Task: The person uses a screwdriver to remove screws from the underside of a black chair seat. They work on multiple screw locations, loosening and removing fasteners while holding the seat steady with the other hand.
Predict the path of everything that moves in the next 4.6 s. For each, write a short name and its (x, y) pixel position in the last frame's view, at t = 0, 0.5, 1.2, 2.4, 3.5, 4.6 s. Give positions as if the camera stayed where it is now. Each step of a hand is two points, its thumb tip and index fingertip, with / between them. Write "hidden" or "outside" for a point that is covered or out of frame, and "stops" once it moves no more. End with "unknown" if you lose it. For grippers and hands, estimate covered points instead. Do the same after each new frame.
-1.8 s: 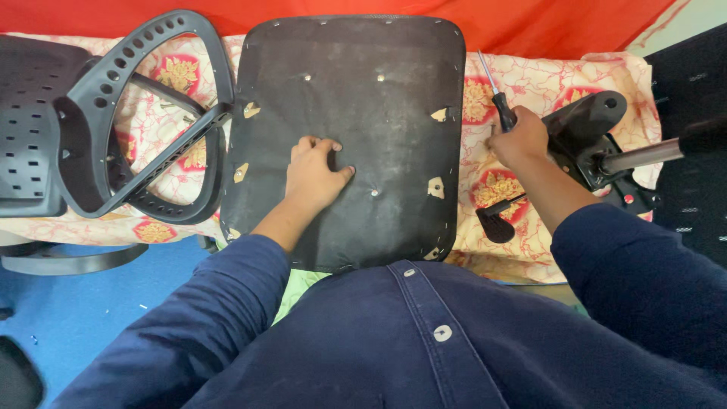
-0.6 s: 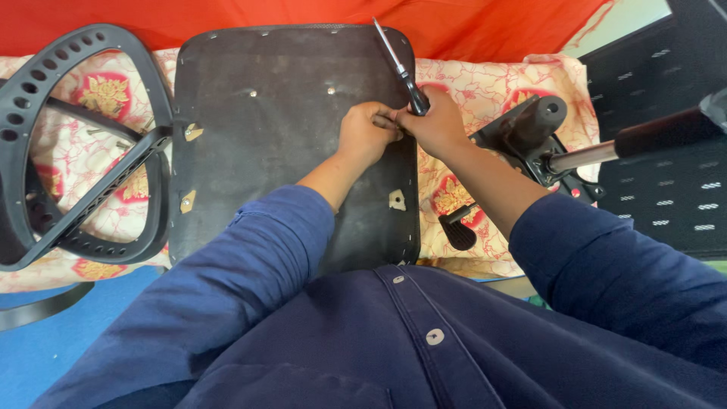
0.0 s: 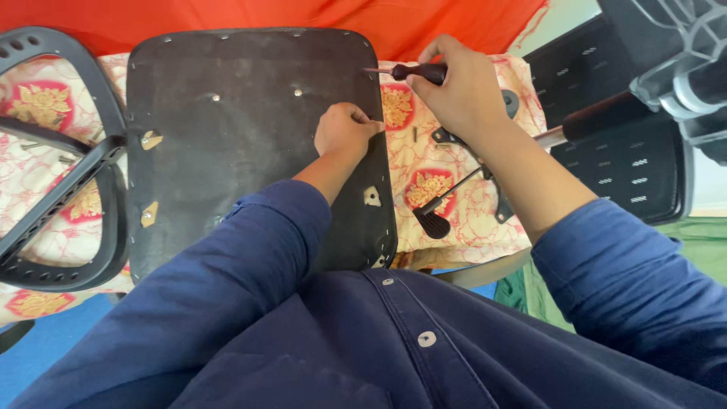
black-handled screwdriver: (409, 73) (401, 83) (386, 77) (370, 77) (376, 89) (369, 97)
black chair seat: (259, 153) (259, 153) (259, 153) (259, 153) (256, 166) (256, 170)
small metal screw: (373, 124) (375, 118) (370, 118) (361, 123) (362, 132) (355, 142)
left hand: (381, 129)/(365, 131) (380, 125)/(368, 124) (376, 123)/(371, 116) (348, 132)/(351, 109) (251, 217)/(165, 176) (218, 209)/(177, 180)
right hand: (411, 80)/(428, 62) (399, 53)/(427, 61) (385, 24)/(370, 27) (377, 20)/(361, 40) (374, 14)/(384, 39) (371, 40)/(376, 54)

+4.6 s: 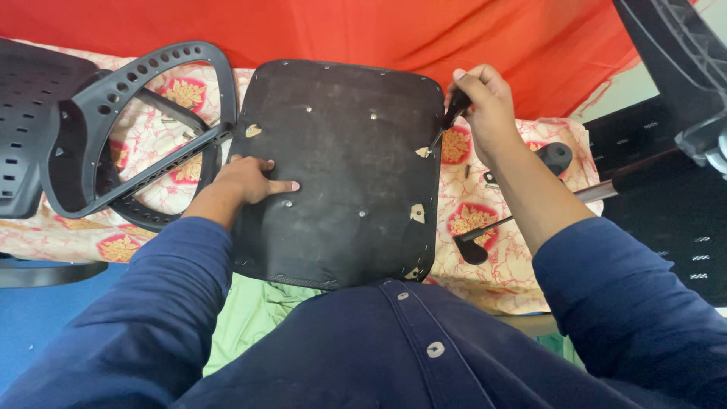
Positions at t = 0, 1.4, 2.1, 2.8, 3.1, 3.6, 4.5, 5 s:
black-handled screwdriver: (450, 116) (456, 109) (466, 102) (465, 104) (469, 107) (466, 106) (464, 109) (458, 103)
small metal screw: (429, 151) (436, 143) (437, 139) (437, 140) (437, 138) (437, 138) (434, 141) (430, 139)
right hand: (462, 72)/(463, 84) (468, 56)/(473, 72) (488, 53)/(486, 63) (479, 56)/(481, 70) (490, 51)/(490, 69) (492, 57)/(483, 68) (483, 54)/(489, 68) (483, 56)/(477, 65)

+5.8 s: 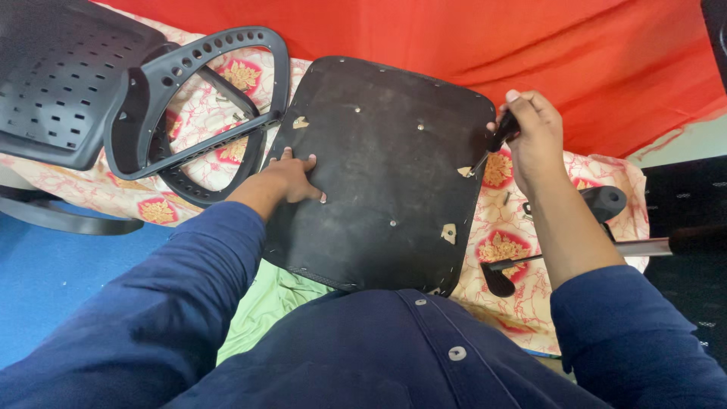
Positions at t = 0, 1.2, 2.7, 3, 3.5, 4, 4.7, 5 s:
left hand: (325, 202)/(315, 156) (319, 193)/(309, 154) (316, 186)/(309, 153) (317, 186)/(308, 154) (316, 186)/(309, 153) (314, 188)/(309, 150) (313, 201)/(302, 169) (313, 200)/(313, 197)
right hand: (516, 94)/(512, 105) (514, 93)/(511, 106) (511, 86)/(511, 104) (523, 83)/(507, 98) (508, 97)/(511, 115) (521, 94)/(506, 104) (509, 91)/(502, 111) (521, 92)/(496, 106)

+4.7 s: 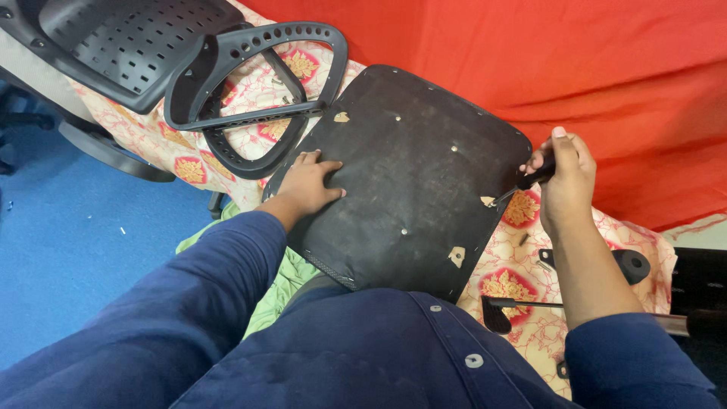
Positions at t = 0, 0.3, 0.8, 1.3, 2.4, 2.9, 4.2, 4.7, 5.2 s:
left hand: (342, 196)/(340, 164) (343, 195)/(344, 192) stops
right hand: (561, 129)/(549, 148) (573, 132)/(545, 141) (562, 138)/(567, 150) (577, 138)/(550, 136) (552, 137)/(545, 152) (568, 142)/(550, 146) (560, 141)/(554, 148) (581, 141)/(560, 141) (555, 145)/(562, 154)

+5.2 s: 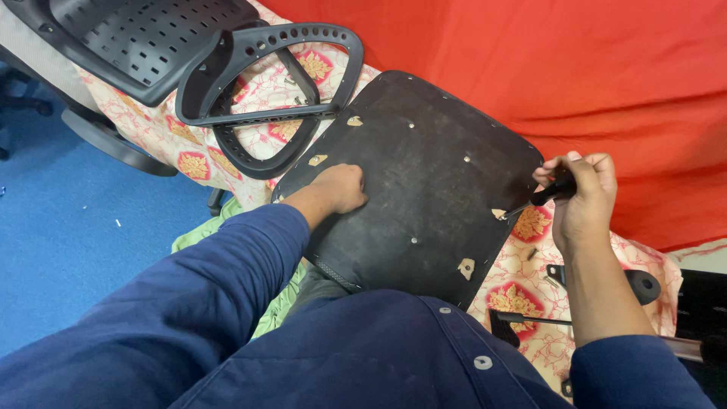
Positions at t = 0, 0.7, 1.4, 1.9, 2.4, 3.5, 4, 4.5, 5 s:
black-handled screwdriver: (541, 197) (540, 191) (546, 191) (552, 200) (547, 195) (558, 203) (554, 199) (558, 198) (552, 199)
small metal screw: (504, 216) (505, 212) (508, 213) (509, 218) (508, 216) (509, 221) (508, 220) (515, 215) (518, 211)
left hand: (361, 198)/(355, 194) (354, 195)/(353, 193) (351, 194)/(349, 193) (355, 197)/(344, 195) (356, 200)/(346, 201) (339, 183)/(331, 205) (342, 183)/(327, 187) (351, 199)/(309, 144) (350, 206)/(309, 141)
right hand: (575, 156)/(582, 165) (574, 150)/(578, 156) (592, 151)/(585, 155) (602, 154)/(594, 167) (592, 157)/(587, 159) (610, 158)/(602, 168) (611, 163)/(602, 167) (618, 170)/(587, 165) (589, 164)/(592, 178)

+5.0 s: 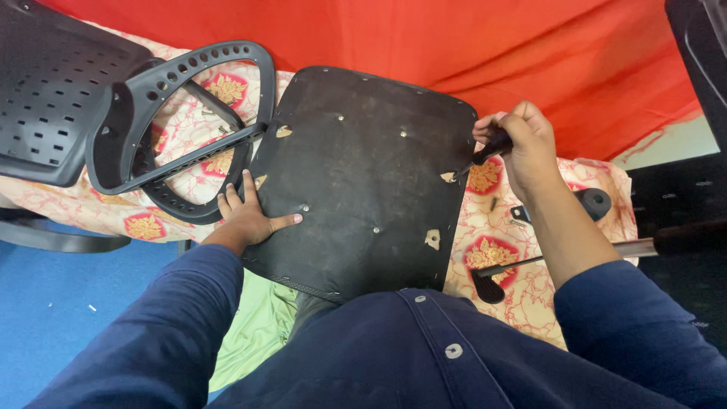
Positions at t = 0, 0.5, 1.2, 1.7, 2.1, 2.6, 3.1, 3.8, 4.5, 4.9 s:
black-handled screwdriver: (482, 156) (479, 147) (478, 149) (479, 153) (472, 151) (478, 155) (473, 156) (467, 156) (479, 155) (480, 150)
right hand: (503, 112)/(510, 125) (510, 106)/(494, 115) (508, 104)/(488, 113) (499, 102)/(503, 115) (491, 110)/(477, 117) (506, 100)/(506, 115) (487, 113)/(495, 124) (479, 121)/(483, 129) (499, 108)/(503, 119) (514, 108)/(489, 114)

